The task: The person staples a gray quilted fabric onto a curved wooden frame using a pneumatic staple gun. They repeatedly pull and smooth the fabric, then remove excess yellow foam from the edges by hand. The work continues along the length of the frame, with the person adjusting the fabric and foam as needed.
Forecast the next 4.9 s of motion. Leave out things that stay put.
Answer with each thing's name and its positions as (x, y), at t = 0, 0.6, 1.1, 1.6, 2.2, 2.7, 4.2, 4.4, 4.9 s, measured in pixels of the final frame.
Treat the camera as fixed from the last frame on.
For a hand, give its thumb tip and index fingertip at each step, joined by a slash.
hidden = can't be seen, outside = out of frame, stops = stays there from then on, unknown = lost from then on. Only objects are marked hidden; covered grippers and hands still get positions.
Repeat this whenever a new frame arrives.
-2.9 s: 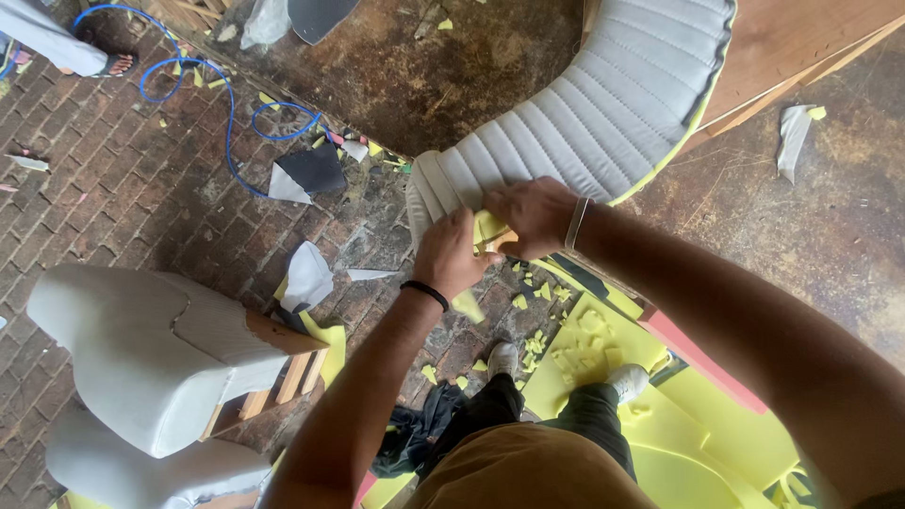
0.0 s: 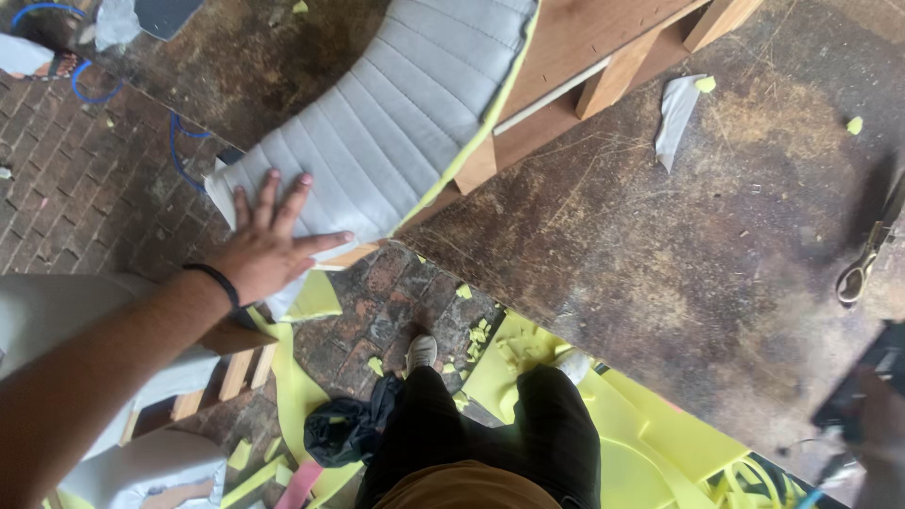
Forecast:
blue pneumatic staple gun: (874, 403) (410, 272) (391, 274) (439, 267) (602, 256) (602, 256) (508, 187) (510, 185) (496, 194)
gray quilted fabric: (403, 120) (401, 118) (411, 116) (412, 113) (444, 89) (458, 59) (444, 46) stops
left hand: (309, 262)/(345, 237) (341, 235)/(379, 213) (329, 270)/(390, 207) (348, 222)/(340, 124) (405, 103)/(380, 40) (465, 139)/(476, 87) (475, 145)/(496, 82) (472, 155)/(494, 83) (448, 150)/(498, 77)
right hand: (871, 443)/(889, 435) (385, 296)/(400, 265) (375, 304)/(386, 277) (431, 296)/(447, 268) (489, 140)/(471, 176) (487, 159)/(481, 150) (489, 202)/(509, 179) (490, 203)/(511, 179) (478, 207)/(499, 187)

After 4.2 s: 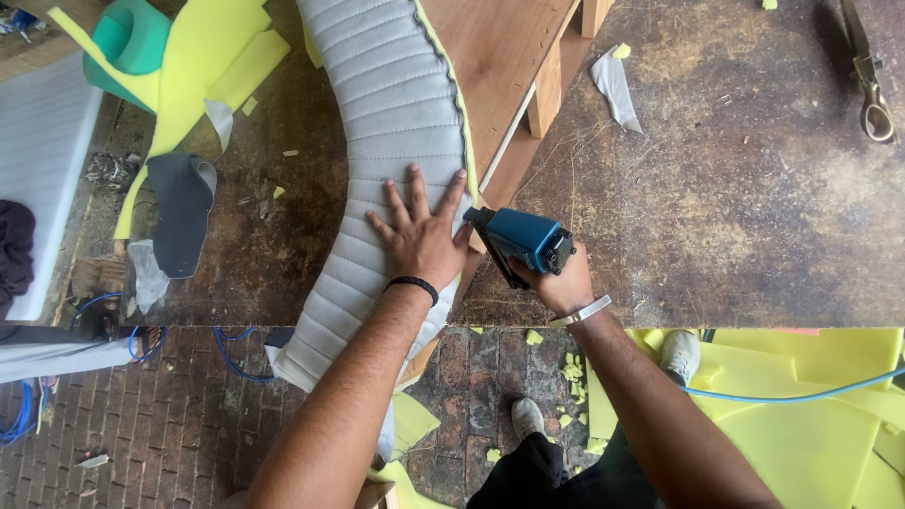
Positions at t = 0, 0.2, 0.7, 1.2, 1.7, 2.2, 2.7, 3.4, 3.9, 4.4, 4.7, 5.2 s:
blue pneumatic staple gun: (520, 243) (521, 241) (513, 255) (518, 172) (495, 158) (579, 236) (549, 248) (518, 264) (510, 274) (508, 282) (586, 262) (509, 308)
gray quilted fabric: (403, 170) (403, 165) (403, 168) (404, 153) (403, 145) (429, 144) (424, 157) (429, 161) (430, 171) (440, 173) (436, 170) (431, 180)
left hand: (471, 227)/(458, 170) (473, 236)/(457, 172) (451, 243)/(458, 166) (468, 230)/(436, 156) (472, 229)/(441, 155) (478, 242)/(430, 188) (468, 248)/(435, 189) (444, 301)/(396, 233) (433, 287)/(397, 226) (399, 266)/(391, 226) (385, 271)/(383, 228) (379, 271)/(376, 229)
right hand: (511, 264)/(515, 236) (512, 265)/(517, 235) (504, 274)/(510, 247) (516, 197)/(545, 183) (515, 183)/(536, 167) (568, 263)/(587, 242) (537, 269)/(537, 250) (511, 285)/(508, 251) (507, 301)/(500, 268) (513, 308)/(509, 287) (585, 285)/(599, 265) (515, 337)/(514, 311)

